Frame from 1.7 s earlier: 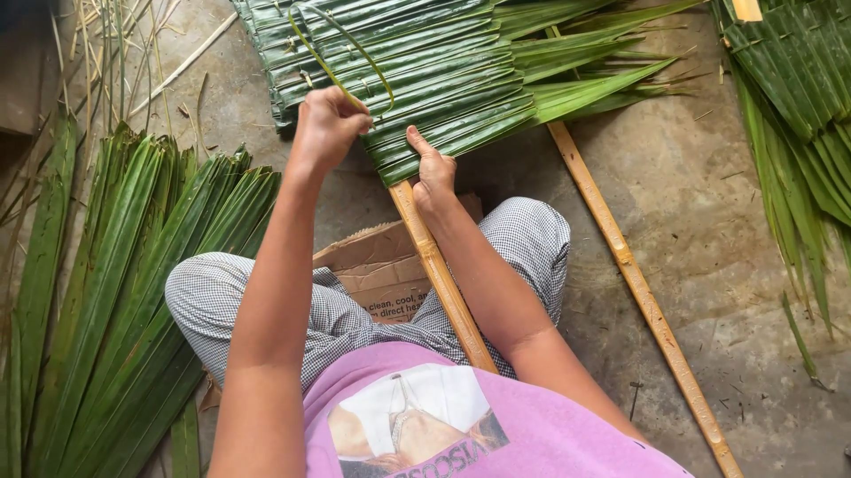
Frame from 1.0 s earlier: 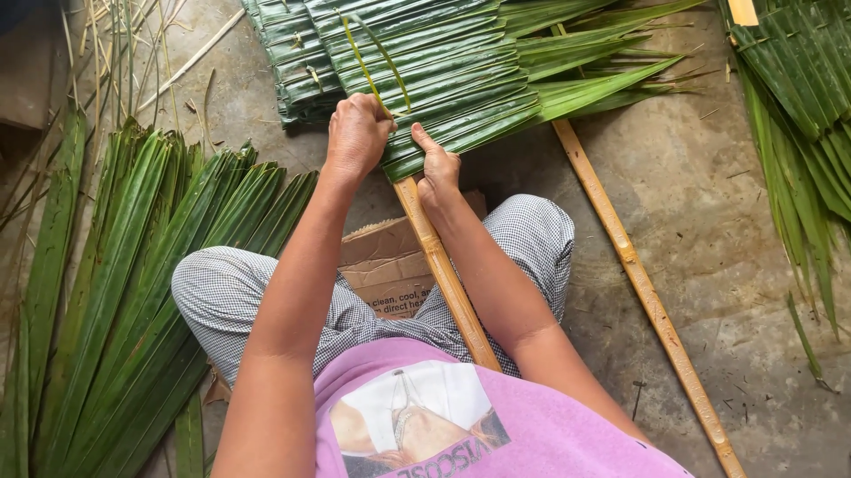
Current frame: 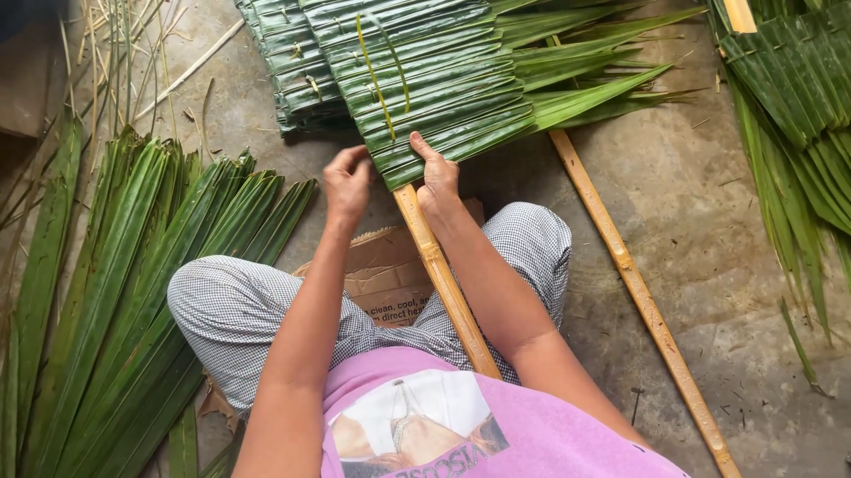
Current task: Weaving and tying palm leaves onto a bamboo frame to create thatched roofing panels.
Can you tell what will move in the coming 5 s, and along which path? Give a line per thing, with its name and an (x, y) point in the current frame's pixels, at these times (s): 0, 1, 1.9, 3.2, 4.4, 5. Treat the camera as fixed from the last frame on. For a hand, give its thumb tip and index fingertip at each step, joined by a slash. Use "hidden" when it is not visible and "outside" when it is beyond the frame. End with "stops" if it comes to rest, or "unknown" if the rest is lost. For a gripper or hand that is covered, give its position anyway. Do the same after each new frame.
thin green stitching strip: (367, 58) (384, 96) (377, 91) (383, 86) (378, 84) (394, 112)
left hand: (366, 162)/(370, 148) (379, 221)/(373, 179) (386, 174)/(390, 168) (401, 170)/(401, 179) (377, 173)/(384, 163) (410, 99)/(407, 102)

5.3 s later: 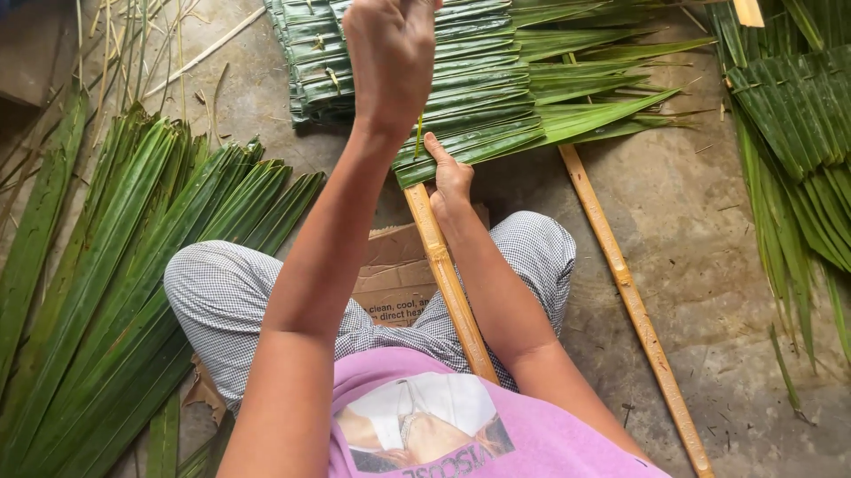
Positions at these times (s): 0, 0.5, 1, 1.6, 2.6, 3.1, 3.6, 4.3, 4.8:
thin green stitching strip: (420, 127) (419, 106) (414, 108) (418, 110) (411, 90) (418, 95) (424, 95) (365, 60) (365, 60)
left hand: outside/(438, 12) (403, 75)/(409, 66) (411, 96)/(411, 97) (396, 141)/(404, 129) (417, 147)/(433, 138) (429, 166)/(446, 168) (434, 171)/(451, 176) (360, 216)/(373, 210) (369, 202)/(375, 203)
right hand: (430, 138)/(434, 141) (432, 135)/(432, 141) (431, 135)/(433, 141) (429, 130)/(435, 144) (426, 139)/(419, 139) (421, 137)/(404, 150) (413, 123)/(395, 153) (435, 122)/(415, 149) (443, 161)/(417, 184)

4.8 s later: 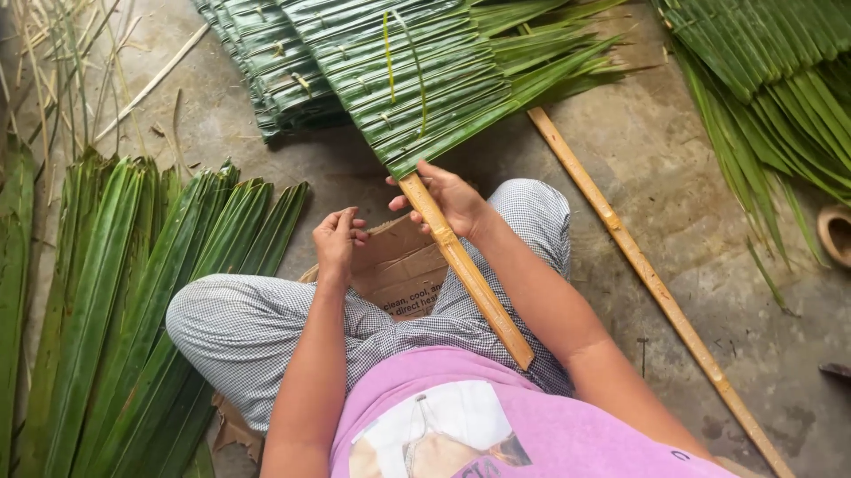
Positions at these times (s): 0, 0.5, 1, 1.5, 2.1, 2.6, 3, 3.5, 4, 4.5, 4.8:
palm thatch panel on bamboo slat: (407, 73) (430, 45) (387, 55) (374, 66) stops
left hand: (349, 210)/(354, 210) (364, 208)/(369, 207) (353, 199)/(368, 212) (324, 191)/(340, 196) (284, 262)/(252, 251) (254, 257)/(251, 258) (285, 268)/(239, 247) (270, 267)/(229, 248) (181, 268)/(149, 262) (200, 260)/(167, 234) (195, 257)/(164, 232)
right hand: (418, 157)/(396, 185) (393, 136)/(382, 156) (350, 152)/(346, 168) (411, 149)/(411, 169) (414, 155)/(417, 153) (412, 158)/(414, 156) (412, 158)/(415, 158) (408, 159)/(411, 157) (414, 164)/(412, 165) (415, 159)/(415, 172) (411, 172)/(409, 166)

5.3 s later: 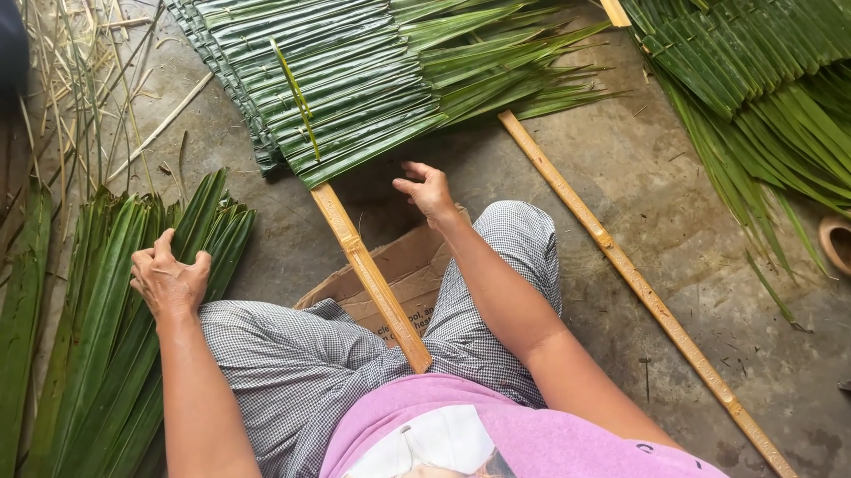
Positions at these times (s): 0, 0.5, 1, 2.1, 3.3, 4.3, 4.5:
long green palm leaf: (144, 319) (129, 299) (227, 262) (273, 224) (271, 227) (271, 236) (273, 243)
left hand: (198, 255)/(168, 231) (171, 242)/(150, 216) (315, 192)/(306, 147) (285, 237)/(255, 199) (324, 215)/(316, 197) (355, 208)/(340, 189) (355, 212)/(344, 194)
right hand: (396, 184)/(402, 164) (395, 181)/(395, 162) (384, 173)/(367, 168) (433, 144)/(423, 118) (373, 165)/(371, 182) (364, 178)/(363, 194) (370, 180)/(371, 195)

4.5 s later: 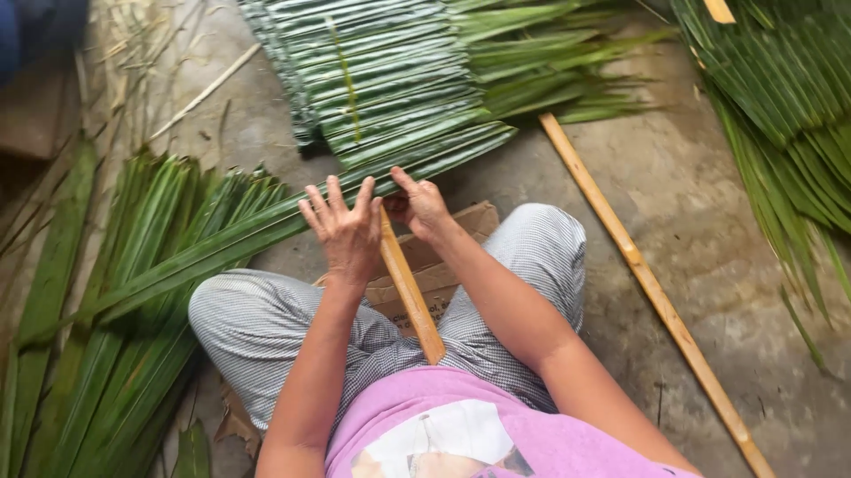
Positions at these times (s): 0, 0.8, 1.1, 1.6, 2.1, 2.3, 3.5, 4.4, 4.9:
palm thatch panel on bamboo slat: (394, 80) (394, 80) (394, 80) (394, 80) (394, 80) (394, 80) (379, 90) (393, 107) (393, 107)
long green palm leaf: (293, 220) (288, 223) (287, 224) (291, 226) (289, 232) (307, 235) (415, 170) (448, 166) (446, 163)
left hand: (377, 199)/(368, 180) (358, 205)/(335, 188) (362, 202)/(333, 188) (368, 199)/(327, 191) (381, 186)/(332, 194) (376, 183)/(355, 193) (371, 184)/(368, 181) stops
right hand: (395, 168)/(394, 183) (399, 166)/(397, 181) (398, 167)/(397, 182) (399, 169)/(399, 183) (398, 170)/(400, 185) (396, 172)/(398, 185) (424, 174)/(404, 188) (510, 113)/(486, 154) (468, 136)/(468, 152)

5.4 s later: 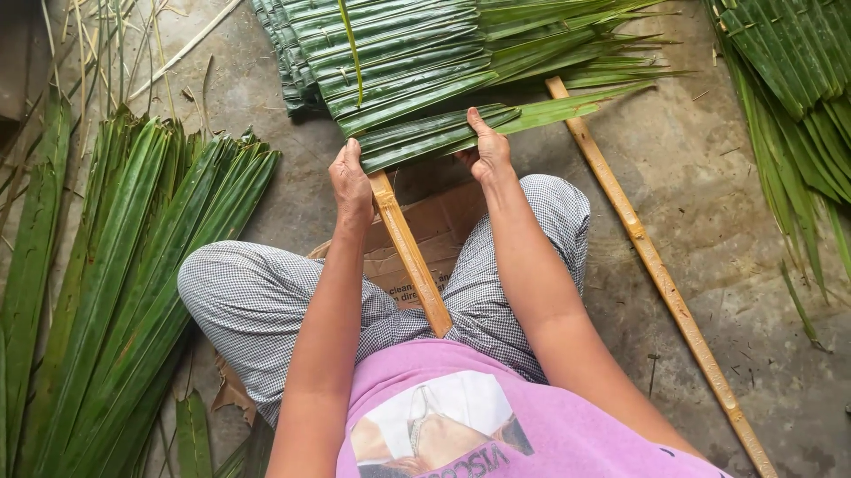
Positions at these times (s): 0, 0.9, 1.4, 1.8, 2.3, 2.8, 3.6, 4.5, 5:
left hand: (350, 139)/(364, 135) (353, 132)/(361, 144) (343, 134)/(351, 138) (337, 153)/(346, 143) (343, 137)/(340, 143) (338, 139)/(336, 145) (339, 141)/(336, 140) (344, 164)/(355, 156) (341, 157)/(367, 163)
right hand: (474, 107)/(478, 122) (481, 119)/(485, 132) (479, 130)/(483, 141) (481, 131)/(485, 143) (482, 126)/(487, 138) (479, 124)/(484, 133) (483, 121)/(491, 137) (476, 104)/(479, 122) (476, 105)/(479, 123)

